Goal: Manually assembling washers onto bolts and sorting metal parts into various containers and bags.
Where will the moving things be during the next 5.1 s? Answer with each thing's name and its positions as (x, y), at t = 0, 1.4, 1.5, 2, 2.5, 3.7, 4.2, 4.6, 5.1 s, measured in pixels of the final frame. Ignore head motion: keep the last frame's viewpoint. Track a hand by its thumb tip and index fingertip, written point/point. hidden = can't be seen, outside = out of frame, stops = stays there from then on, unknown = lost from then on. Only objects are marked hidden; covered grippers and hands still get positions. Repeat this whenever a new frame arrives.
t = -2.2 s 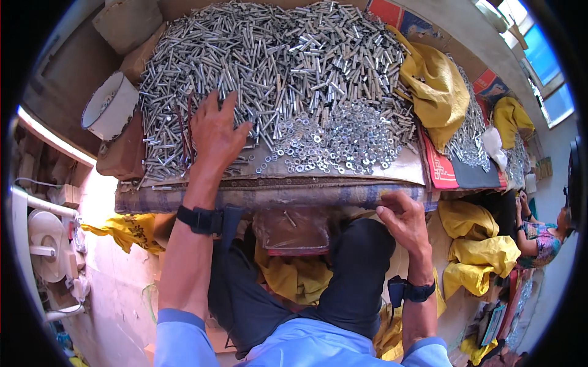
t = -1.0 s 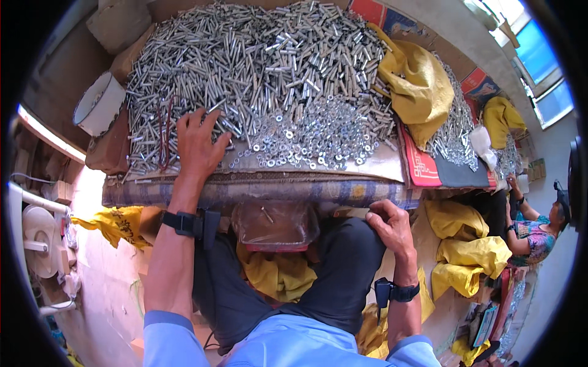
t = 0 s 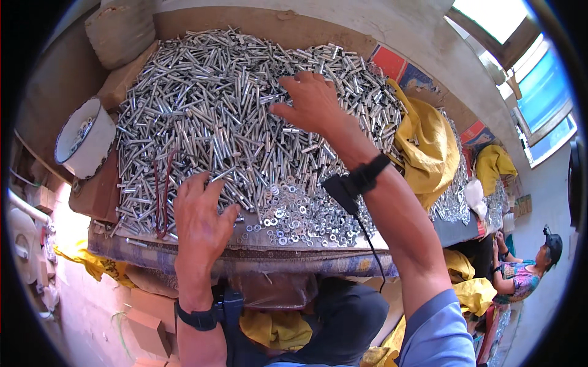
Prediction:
short metal sleeve: hidden (336, 128) (331, 122) (347, 193) (322, 199) (321, 204) (324, 206) (313, 211) (307, 223)
long silver bolt: hidden hidden hidden hidden hidden (259, 238) (264, 235) (278, 229) (297, 228)
left hand: (231, 210)/(218, 184) (222, 210)/(208, 182) (219, 211)/(205, 179) (229, 207)/(228, 173) (235, 212)/(236, 184) (242, 206)/(234, 193) (257, 244)/(249, 238) (276, 230)/(270, 230) (287, 231)/(286, 230)
right hand: (277, 109)/(287, 88) (330, 130)/(327, 122) (337, 129)/(334, 121) (356, 186)/(352, 169) (312, 205)/(312, 186) (317, 210)/(317, 195) (321, 214)/(318, 196) (314, 218)/(307, 199) (315, 226)/(304, 221)

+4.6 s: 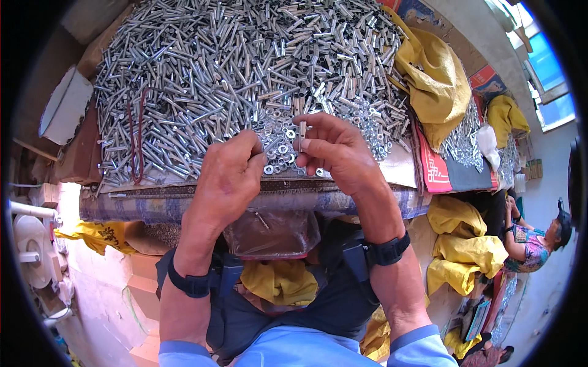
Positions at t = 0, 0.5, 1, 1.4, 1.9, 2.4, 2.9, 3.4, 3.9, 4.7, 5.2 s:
short metal sleeve: (302, 133) (294, 146) (280, 155) (282, 146) (246, 130) (260, 140) (281, 148) hidden hidden hidden hidden
long silver bolt: (260, 154) (282, 151) (276, 160) (281, 150) (246, 133) (258, 142) (279, 150) (290, 154) (293, 151) (280, 145) (267, 137)
flat metal washer: hidden hidden hidden hidden hidden (311, 136) (296, 136) (298, 148) hidden hidden hidden
left hand: (259, 157)/(252, 157) (271, 156)/(270, 156) (286, 167)/(289, 152) (284, 159)/(279, 157) (252, 138)/(247, 137) (262, 145)/(256, 143) (278, 161)/(276, 158) (284, 159)/(285, 153) (288, 156)/(287, 154) (282, 153)/(279, 151) (271, 146)/(266, 147)
right hand: (303, 140)/(296, 122) (304, 148)/(292, 144) (284, 162)/(289, 161) (305, 158)/(307, 146) (308, 150)/(310, 147) (312, 137)/(314, 139) (300, 132)/(300, 134) (303, 143)/(303, 145) (306, 130)/(309, 130) (331, 137)/(333, 138) (326, 166)/(328, 159)

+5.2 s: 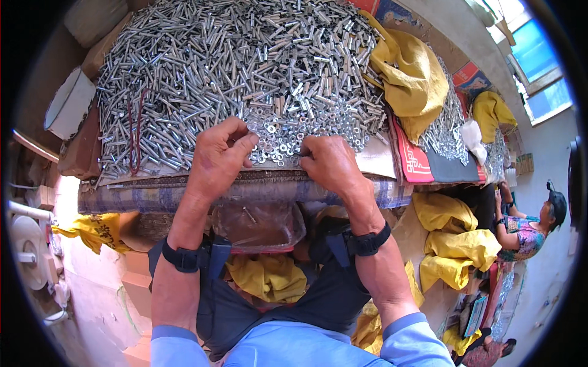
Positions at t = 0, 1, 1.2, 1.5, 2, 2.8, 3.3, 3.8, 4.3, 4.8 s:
long silver bolt: (251, 131) (257, 156) (256, 156) (253, 160) (235, 155) (241, 183) (247, 182) (242, 171) (239, 171) (240, 177)
small metal nut: hidden (266, 152) (263, 153) (256, 152) (244, 150) (249, 181) (246, 169) (244, 157) (246, 166) (246, 175)
left hand: (255, 139)/(251, 140) (258, 164)/(257, 165) (259, 165)/(256, 163) (254, 165)/(254, 162) (246, 164)/(249, 160) (248, 191)/(246, 190) (259, 195)/(255, 185) (251, 184)/(248, 183) (253, 185)/(243, 189) (252, 190)/(251, 188)
right hand: (307, 159)/(309, 152) (268, 152)/(265, 146) (267, 151)/(269, 147) (261, 151)/(275, 151) (252, 148)/(256, 143) (257, 179)/(250, 175) (249, 172)/(262, 169) (243, 155)/(249, 166) (255, 165)/(246, 162) (254, 176)/(249, 171)

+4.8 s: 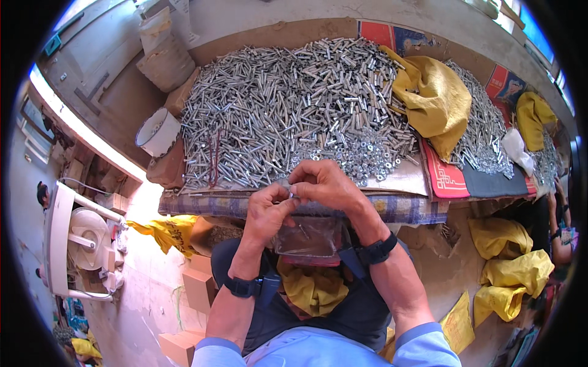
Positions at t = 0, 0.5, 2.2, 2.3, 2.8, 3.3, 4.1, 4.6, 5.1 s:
long silver bolt: (291, 194) hidden (323, 239) stops
long silver bolt: hidden hidden hidden hidden hidden hidden (267, 173) (298, 162) (304, 167)
left hand: (297, 201)/(296, 200) (304, 195)/(305, 191) (342, 253)/(339, 251) (342, 254)/(338, 251) (343, 255)/(340, 250) (339, 255)/(333, 247) (263, 167)/(260, 166) (296, 165)/(297, 166) (299, 173)/(300, 173)
right hand: (295, 188)/(293, 185) (279, 181)/(284, 187) (338, 154)/(341, 154) (340, 155)/(343, 154) (342, 156)/(344, 157) (348, 160)/(351, 160) (333, 159)/(335, 159) (323, 153)/(322, 151) (322, 157)/(319, 152)

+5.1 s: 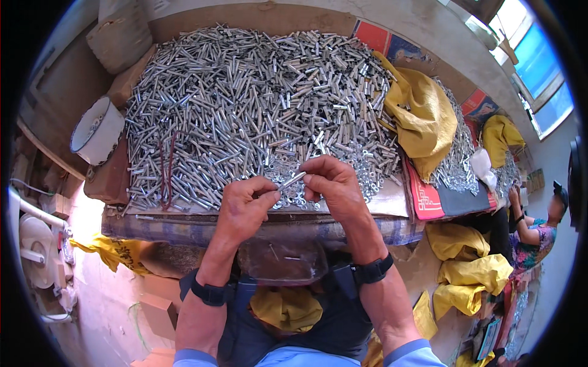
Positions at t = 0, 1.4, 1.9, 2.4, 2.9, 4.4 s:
long silver bolt: (283, 186) (249, 172) (275, 186) (259, 181) (258, 174) (288, 186)
short metal sleeve: (296, 178) (249, 168) (276, 183) (259, 178) (258, 170) hidden
flat metal washer: hidden (277, 204) (293, 192) hidden hidden (293, 181)
left hand: (276, 194)/(276, 193) (253, 177)/(253, 179) (277, 196)/(273, 195) (260, 189)/(259, 187) (257, 181)/(256, 183) (285, 191)/(285, 185)
right hand: (306, 176)/(302, 169) (287, 200)/(293, 194) (297, 192)/(300, 188) (302, 190)/(302, 187) (297, 181)/(296, 175) (299, 177)/(300, 180)

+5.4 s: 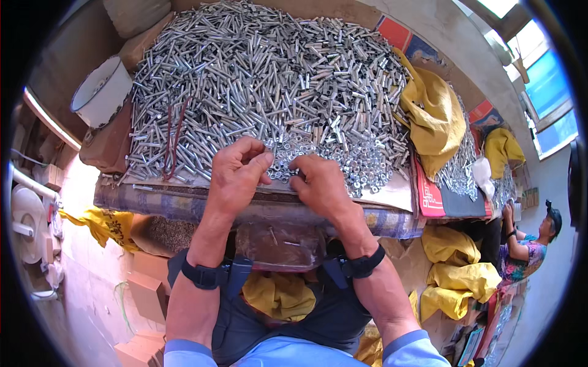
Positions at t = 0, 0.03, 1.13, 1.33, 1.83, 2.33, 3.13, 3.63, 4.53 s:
long silver bolt: (273, 150) (272, 151) (288, 168) (295, 173) (298, 180) (297, 201) (294, 235) stops
small metal nut: hidden hidden (303, 163) (300, 166) (302, 176) hidden hidden hidden hidden
long silver bolt: hidden hidden hidden hidden hidden hidden (253, 159) (256, 157) (297, 168)
short metal sleeve: hidden hidden hidden hidden hidden hidden hidden (340, 138) (315, 143)
left hand: (270, 155)/(268, 156) (270, 155)/(269, 156) (286, 172)/(284, 173) (291, 178)/(289, 179) (295, 190)/(294, 189) (286, 185)/(291, 179) (248, 165)/(248, 152) (245, 164)/(238, 160) (293, 174)/(289, 179)
right hand: (295, 177)/(295, 170) (294, 176)/(295, 169) (307, 163)/(308, 162) (303, 168)/(304, 164) (306, 179)/(304, 171) (279, 162)/(274, 162) (341, 150)/(345, 140) (343, 148)/(347, 143) (320, 145)/(316, 130)

